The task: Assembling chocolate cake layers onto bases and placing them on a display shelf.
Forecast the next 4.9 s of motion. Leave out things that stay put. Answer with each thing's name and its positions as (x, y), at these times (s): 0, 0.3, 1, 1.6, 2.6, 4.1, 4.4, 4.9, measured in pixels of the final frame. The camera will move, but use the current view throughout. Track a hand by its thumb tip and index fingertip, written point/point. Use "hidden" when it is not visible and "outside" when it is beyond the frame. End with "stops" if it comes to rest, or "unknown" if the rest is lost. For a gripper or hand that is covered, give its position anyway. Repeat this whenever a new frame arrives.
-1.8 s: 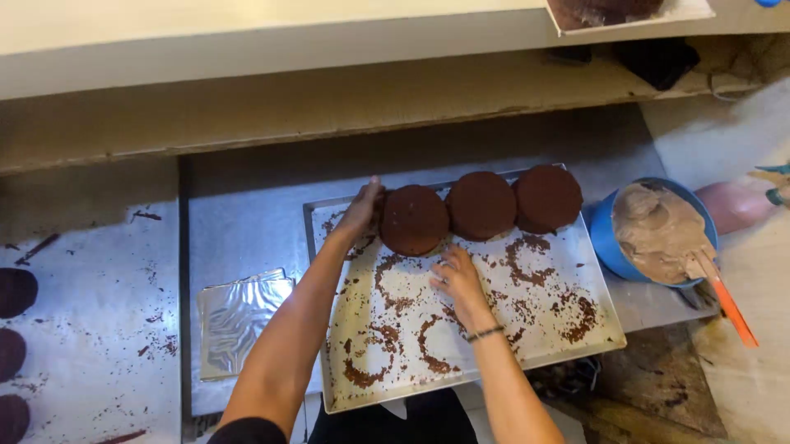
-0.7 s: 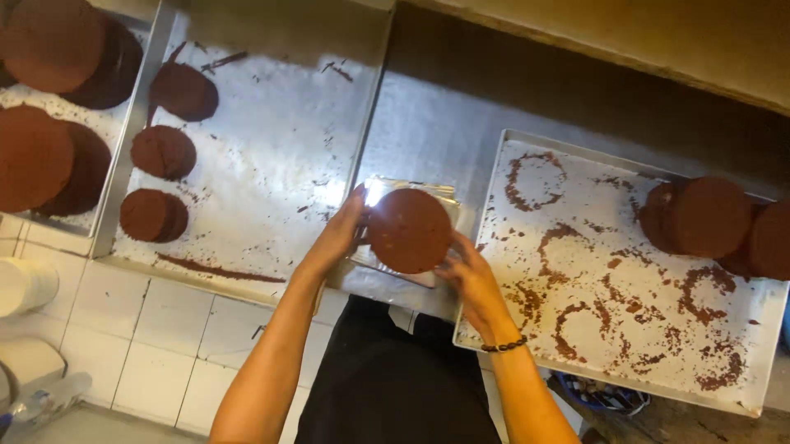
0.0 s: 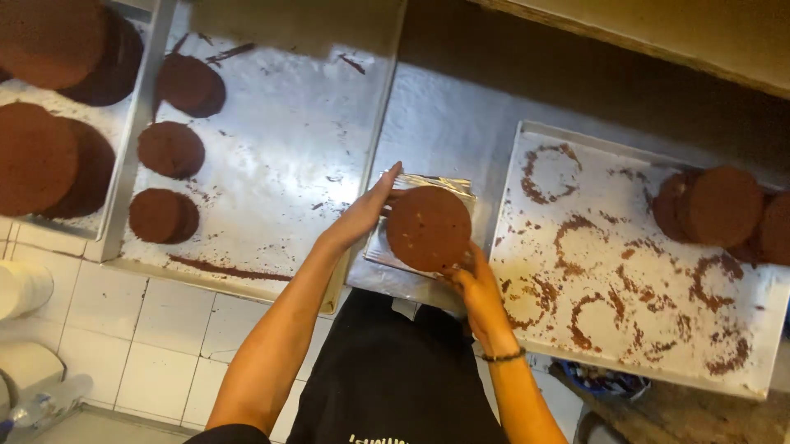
round layered chocolate cake: (428, 228) (434, 235) (418, 234) (424, 230) (454, 253) outside outside outside
square foil cake board: (421, 226) (421, 226) (418, 230) (427, 232) (446, 243) outside outside outside
left hand: (388, 169)/(399, 165) (366, 216)/(369, 184) (373, 271)/(374, 233) (371, 259)/(367, 244) (407, 293)/(418, 246) outside outside (673, 157)/(643, 162)
right hand: (450, 277)/(466, 240) (471, 260)/(491, 222) (421, 266)/(423, 223) (455, 283)/(462, 264) (481, 320)/(489, 277) (553, 365)/(568, 343) (556, 357)/(566, 339) (711, 285)/(690, 274)

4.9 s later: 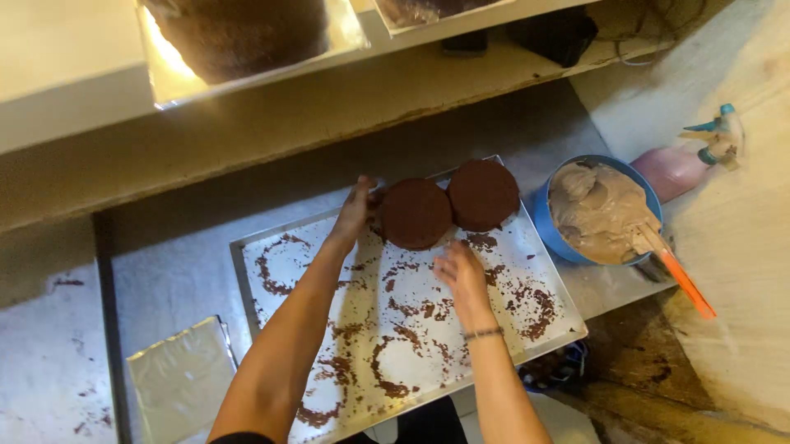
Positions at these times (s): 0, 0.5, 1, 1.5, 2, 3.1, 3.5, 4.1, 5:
round layered chocolate cake: (415, 212) (402, 221) (169, 382) (162, 367) (182, 365) (177, 362) (177, 362) (187, 360) (213, 351)
square foil cake board: (183, 380) (183, 380) (183, 380) (183, 380) (183, 380) (181, 361) (189, 359) (199, 354) (221, 348)
left hand: (368, 175)/(374, 185) (349, 175)/(358, 181) (64, 401)/(107, 368) (52, 372)/(112, 336) (82, 355)/(136, 327) (135, 408)/(141, 382) (129, 388)/(137, 387) (143, 438)/(144, 425) (171, 425)/(160, 376)
right hand: (453, 248)/(452, 244) (469, 220)/(436, 218) (226, 333)/(216, 334) (222, 346)/(234, 335) (229, 346)/(236, 336) (159, 348)/(156, 313) (250, 355)/(254, 331) (242, 371)/(254, 340) (259, 381)/(260, 347)

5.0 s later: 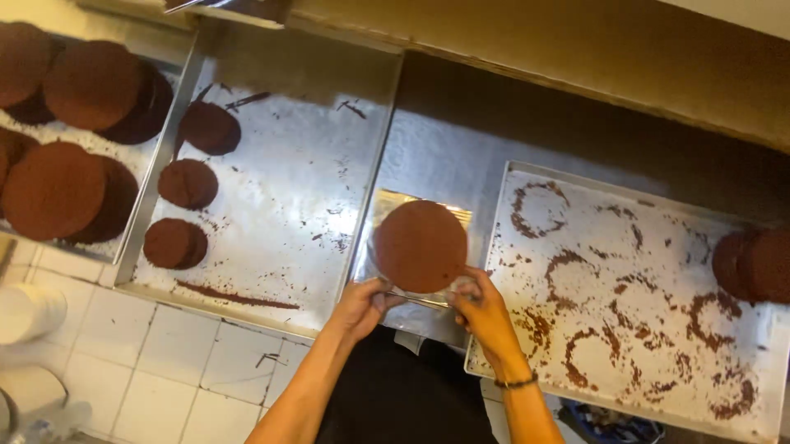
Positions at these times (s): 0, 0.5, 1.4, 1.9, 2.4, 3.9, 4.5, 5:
round layered chocolate cake: (420, 245) (437, 255) outside outside outside hidden hidden hidden
round layered chocolate cake: (754, 264) (754, 264) (754, 264) (754, 264) (754, 264) (411, 238) (413, 242) (416, 245)
square foil cake board: (417, 244) (428, 248) outside outside outside hidden hidden hidden
left hand: (397, 291)/(393, 244) (388, 290)/(389, 237) outside (698, 43)/(678, 35) (736, 215)/(694, 209) (361, 207)/(368, 199) (389, 177)/(410, 184) (349, 228)/(373, 228)
right hand: (468, 302)/(475, 274) (473, 295)/(464, 265) (536, 351)/(548, 324) (552, 368)/(565, 346) (761, 334)/(749, 326) (478, 235)/(475, 221) (468, 256)/(463, 240) (460, 276)/(448, 266)

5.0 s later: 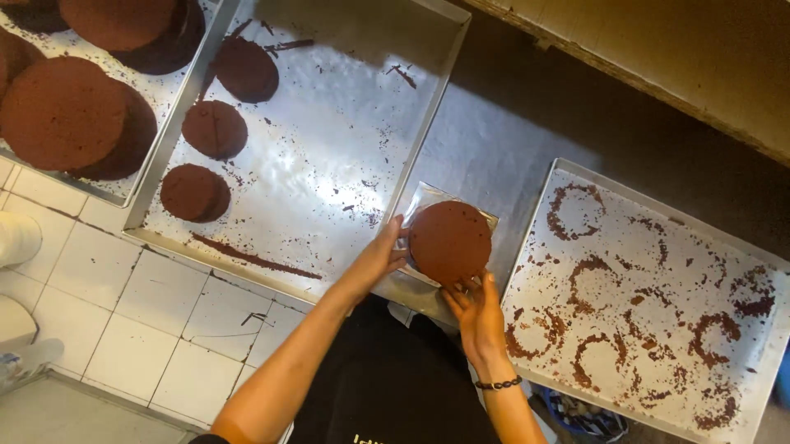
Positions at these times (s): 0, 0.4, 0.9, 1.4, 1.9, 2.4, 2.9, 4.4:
round layered chocolate cake: (449, 242) (448, 234) (449, 236) (444, 235) (454, 261) (426, 269) (421, 274) (475, 290)
square foil cake board: (444, 237) (442, 233) (445, 232) (438, 235) (444, 256) (422, 267) (417, 271) (466, 265)
left hand: (394, 218)/(406, 217) (380, 250)/(398, 250) (403, 271)/(400, 249) (401, 270)/(392, 241) (401, 299)/(388, 285) (383, 295)/(385, 304) (396, 308)/(392, 304) (427, 320)/(436, 302)
right hand: (488, 278)/(473, 264) (408, 277)/(423, 229) (447, 268)/(460, 229) (471, 294)/(470, 284) (494, 308)/(495, 282) (491, 312)/(499, 307) (508, 320)/(505, 305) (457, 379)/(437, 377)

